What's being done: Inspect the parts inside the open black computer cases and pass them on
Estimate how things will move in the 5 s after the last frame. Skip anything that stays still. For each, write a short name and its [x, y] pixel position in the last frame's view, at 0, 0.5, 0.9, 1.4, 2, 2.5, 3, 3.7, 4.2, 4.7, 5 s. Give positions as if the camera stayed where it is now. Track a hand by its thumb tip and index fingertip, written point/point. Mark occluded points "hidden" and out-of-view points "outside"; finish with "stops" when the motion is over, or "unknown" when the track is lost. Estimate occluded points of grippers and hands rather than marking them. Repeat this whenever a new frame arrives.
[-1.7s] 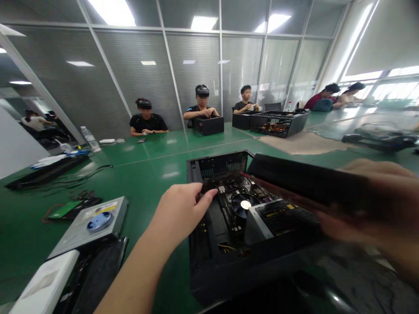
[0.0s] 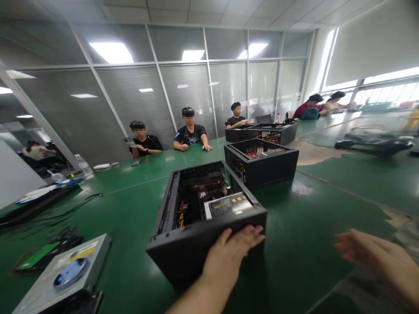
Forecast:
open black computer case: [206, 218] [197, 145] stops
open black computer case: [261, 162] [261, 162] [259, 163] [248, 222] [253, 256] [251, 256] [254, 258] [239, 257] [233, 240] [198, 145] [198, 145]
slim red graphics card: hidden hidden hidden [220, 196] [219, 203] [210, 197] [214, 203] [219, 203] [219, 203] hidden hidden
left hand: [244, 254]/[264, 237] [204, 201]/[198, 191] [185, 245]/[182, 232] [162, 239]/[166, 222] [165, 239]/[171, 223] [171, 242]/[174, 223] [174, 244]/[175, 224] outside [272, 260]/[287, 239] [193, 198]/[191, 187] [184, 215]/[177, 203]
right hand: [350, 231]/[338, 240] [292, 223]/[285, 212] [249, 171]/[253, 160] [227, 263]/[225, 234] [230, 210]/[224, 201] [220, 193]/[217, 192] [226, 201]/[221, 198] [281, 180]/[274, 181] [313, 246]/[301, 239] [301, 253]/[298, 249] [296, 255]/[295, 245]

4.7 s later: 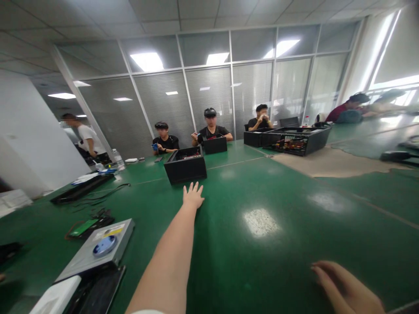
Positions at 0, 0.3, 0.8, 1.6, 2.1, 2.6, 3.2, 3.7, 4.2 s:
open black computer case: [215, 145] [215, 145] [215, 145] [261, 191] [250, 276] [264, 272] [264, 272] [256, 272] [240, 249]
red graphics card with black cooler: hidden hidden hidden hidden [236, 225] [232, 215] [229, 207] [226, 207] [226, 207]
left hand: [206, 197]/[205, 186] [197, 211]/[191, 199] [195, 239]/[193, 224] [189, 229]/[187, 220] [181, 227]/[180, 220] [184, 232]/[184, 224] [183, 231]/[183, 223] outside outside
right hand: [317, 272]/[314, 267] [311, 273]/[311, 261] [276, 195]/[274, 182] [260, 189]/[264, 181] [276, 242]/[247, 216] unknown

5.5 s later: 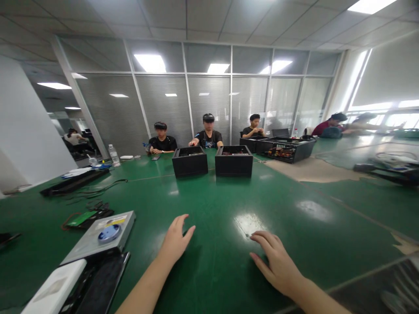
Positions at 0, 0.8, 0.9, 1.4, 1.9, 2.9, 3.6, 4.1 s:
open black computer case: [234, 161] [260, 189] [257, 198] [246, 248] [241, 240] [249, 253] [196, 181] [182, 162]
slim red graphics card: hidden [247, 176] [247, 176] [247, 176] [214, 206] [218, 206] hidden hidden
left hand: [193, 228]/[190, 217] [196, 223]/[194, 214] [193, 220]/[191, 212] [180, 231]/[192, 211] [180, 229]/[191, 211] outside [218, 206]/[224, 192] [193, 218]/[187, 209]
right hand: [256, 256]/[251, 241] [261, 194]/[264, 180] [263, 211]/[259, 188] [231, 206]/[225, 191] [224, 203]/[220, 200] [228, 207]/[222, 202] unknown

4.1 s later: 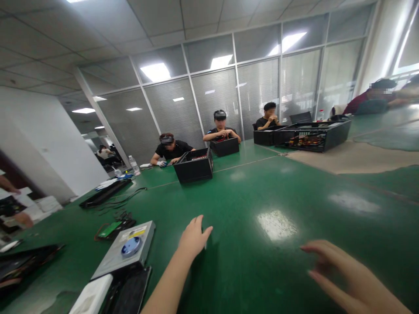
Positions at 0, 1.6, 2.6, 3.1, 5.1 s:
open black computer case: [225, 147] [289, 172] [192, 175] stops
red graphics card with black cooler: hidden hidden [257, 223] [246, 218] hidden
left hand: [211, 227]/[204, 215] [218, 243]/[218, 234] [201, 227]/[199, 222] [204, 231]/[205, 230] [229, 194]/[223, 189]
right hand: [302, 263]/[291, 243] [282, 162]/[291, 161] [285, 245]/[261, 220] [253, 228]/[244, 217] [310, 231]/[306, 232]

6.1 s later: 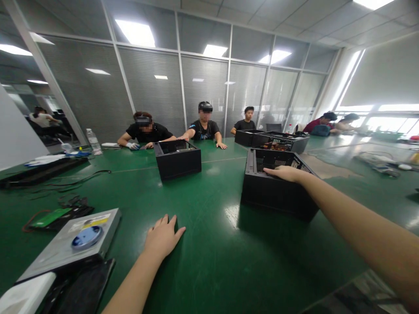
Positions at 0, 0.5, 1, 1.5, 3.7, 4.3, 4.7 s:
open black computer case: [280, 183] [256, 248] [261, 266] [263, 268] [187, 165] [172, 153] [172, 153]
slim red graphics card: hidden [240, 222] [216, 243] [215, 213] hidden hidden hidden
left hand: [184, 227]/[176, 217] [178, 220]/[172, 212] [176, 223]/[178, 220] [180, 225]/[183, 224] [218, 182]/[212, 176] [195, 223]/[187, 213] [189, 230]/[185, 221]
right hand: [265, 176]/[269, 174] [256, 266]/[265, 250] [232, 257]/[222, 242] [219, 211]/[211, 207] [288, 233]/[285, 232] [287, 238]/[283, 236] [285, 247]/[281, 232]

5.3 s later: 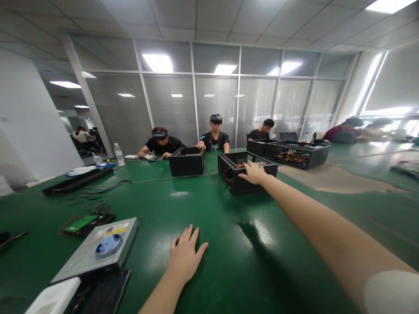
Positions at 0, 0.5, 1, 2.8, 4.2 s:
open black computer case: [245, 172] [245, 179] [263, 276] [249, 268] [204, 165]
left hand: [206, 244]/[199, 229] [206, 241]/[199, 228] [176, 221]/[182, 215] [158, 219]/[159, 214] [178, 224]/[175, 220]
right hand: [240, 176]/[244, 165] [242, 181]/[245, 174] outside outside/[276, 295] [267, 200]/[269, 185]

